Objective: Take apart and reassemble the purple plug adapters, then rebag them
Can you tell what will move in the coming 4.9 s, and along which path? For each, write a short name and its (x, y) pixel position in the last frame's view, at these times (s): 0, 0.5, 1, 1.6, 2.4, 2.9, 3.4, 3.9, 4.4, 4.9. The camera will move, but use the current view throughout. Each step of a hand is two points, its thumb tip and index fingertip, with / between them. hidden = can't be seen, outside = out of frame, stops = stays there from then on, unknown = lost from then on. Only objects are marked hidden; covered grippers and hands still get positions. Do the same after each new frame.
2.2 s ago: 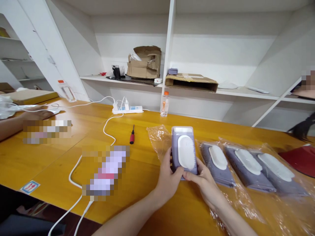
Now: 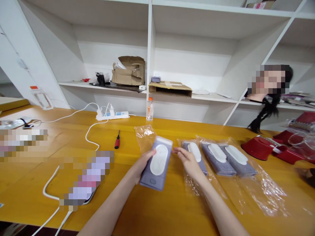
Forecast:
purple adapter body: (157, 163) (153, 160) (160, 176) (145, 154) (158, 178) (160, 190) (150, 171) (143, 156) (155, 162) (159, 159)
white oval cover: (159, 160) (154, 156) (164, 174) (142, 150) (161, 176) (162, 185) (149, 166) (139, 151) (156, 156) (164, 149)
translucent end cap: (164, 141) (159, 138) (177, 152) (171, 152) (163, 153) (163, 153) (163, 153) hidden hidden hidden
small white cylinder: hidden hidden hidden (151, 131) hidden hidden (169, 153) hidden hidden hidden
purple end cap with button: (152, 182) (148, 177) (150, 194) (141, 174) (146, 194) (149, 210) (145, 189) (142, 173) (157, 180) (160, 179)
left hand: (157, 149)/(161, 155) (152, 147)/(158, 153) (165, 161)/(169, 164) (142, 141)/(154, 142) (162, 163)/(165, 167) (166, 161)/(170, 165) unknown
right hand: (177, 152)/(171, 148) (173, 150)/(167, 145) (173, 148)/(168, 155) (162, 146)/(163, 140) (169, 152)/(165, 155) (168, 157)/(170, 163) (169, 143)/(165, 148) unknown

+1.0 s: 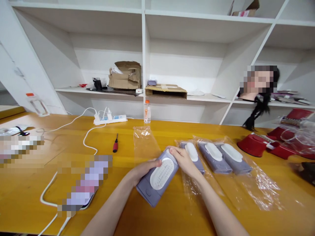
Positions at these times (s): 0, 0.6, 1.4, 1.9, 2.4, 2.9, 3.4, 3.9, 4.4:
purple adapter body: (158, 176) (143, 156) (156, 178) (158, 190) (148, 172) (141, 158) (153, 163) (156, 160) (176, 147)
white oval cover: (162, 174) (140, 151) (159, 176) (160, 185) (147, 167) (137, 153) (154, 157) (161, 150) (183, 140)
translucent end cap: (172, 151) (166, 152) (158, 153) (158, 153) (158, 153) hidden hidden hidden (155, 152)
small white cylinder: hidden (148, 133) hidden hidden (166, 153) hidden hidden hidden (149, 157)
purple end cap with button: (148, 194) (139, 175) (145, 195) (148, 210) (144, 190) (141, 175) (155, 181) (158, 179) (176, 163)
left hand: (163, 161)/(166, 164) (139, 143)/(152, 144) (159, 163)/(163, 168) (163, 161)/(168, 165) unknown
right hand: (170, 149)/(166, 155) (159, 147)/(161, 141) (167, 152)/(163, 156) (165, 158)/(167, 164) (166, 144)/(163, 149) unknown

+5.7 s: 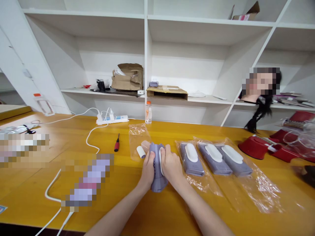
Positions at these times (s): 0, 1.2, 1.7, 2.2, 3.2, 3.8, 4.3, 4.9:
purple adapter body: (157, 167) (154, 162) (131, 150) (142, 151) (151, 158) (153, 155) (151, 159) (152, 163)
white oval cover: (162, 159) (160, 157) (156, 138) (155, 147) hidden hidden hidden hidden
purple end cap with button: (158, 186) (156, 181) (140, 159) (146, 166) (155, 179) (158, 174) (157, 179) (158, 183)
right hand: (162, 150)/(163, 152) (160, 153)/(160, 153) (157, 133)/(157, 136) (156, 140)/(157, 141) (154, 180)/(154, 179) (156, 177)/(157, 172) (157, 183)/(156, 174) (155, 188)/(155, 178)

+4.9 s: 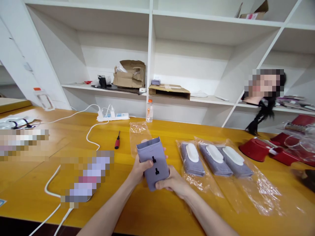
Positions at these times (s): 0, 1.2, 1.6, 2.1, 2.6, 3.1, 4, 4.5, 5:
purple adapter body: (153, 162) (152, 158) (151, 159) (149, 156) (151, 159) (150, 157) (152, 160) stops
purple end cap with button: (159, 182) (156, 179) (155, 180) (155, 176) (157, 179) (157, 176) (158, 180) stops
left hand: (154, 162)/(158, 146) (148, 146)/(158, 148) (150, 147)/(156, 145) (148, 148)/(155, 143) (150, 150)/(157, 147) (148, 148)/(154, 143) (152, 153)/(155, 143) stops
right hand: (156, 188)/(155, 177) (155, 184)/(159, 179) (154, 185)/(158, 180) (155, 182)/(154, 173) (155, 182)/(158, 177) (155, 180)/(154, 169) (155, 185)/(156, 178) (154, 183)/(155, 178) (153, 184)/(153, 177)

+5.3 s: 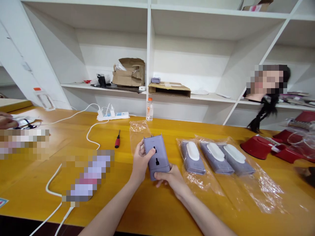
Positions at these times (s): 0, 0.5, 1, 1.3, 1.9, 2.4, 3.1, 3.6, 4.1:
purple adapter body: (157, 155) (153, 152) (153, 152) (153, 151) (155, 154) (152, 153) (151, 151) (147, 153) (150, 157)
purple end cap with button: (160, 173) (162, 169) (159, 173) (161, 171) (161, 173) (158, 170) (158, 168) (157, 171) (158, 181)
left hand: (155, 149)/(149, 142) (163, 155)/(148, 142) (157, 151)/(150, 144) (160, 152)/(148, 139) (165, 160)/(160, 149) (162, 155)/(157, 149) (160, 154)/(153, 146) (153, 160)/(156, 148) (153, 169)/(158, 153)
right hand: (154, 176)/(156, 172) (155, 173)/(160, 170) (153, 179)/(158, 172) (152, 177)/(158, 169) (154, 178)/(158, 164) (155, 176)/(158, 165) (153, 173)/(157, 163) (162, 168)/(158, 164) (161, 177)/(156, 170)

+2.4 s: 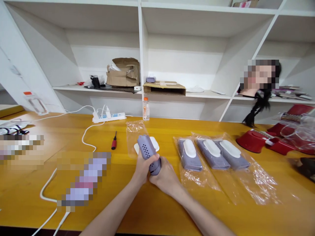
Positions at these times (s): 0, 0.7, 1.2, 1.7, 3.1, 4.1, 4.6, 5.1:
purple adapter body: (148, 152) (147, 150) (143, 152) (146, 156) (146, 151) (134, 139) (136, 128) (140, 134)
purple end cap with button: (156, 169) (155, 167) (154, 170) (155, 180) (156, 167) (169, 151) (165, 152) (164, 154)
left hand: (158, 154)/(154, 148) (157, 153)/(150, 145) (149, 159)/(152, 147) (149, 168)/(154, 153) (157, 157)/(151, 145) (140, 141)/(124, 135) (140, 133)/(128, 125) (142, 135)/(135, 132)
right hand: (153, 175)/(155, 164) (150, 172)/(154, 163) (159, 167)/(155, 163) (157, 176)/(153, 169) (148, 177)/(153, 164) (160, 152)/(172, 147) (158, 152)/(172, 145) (160, 157)/(166, 148)

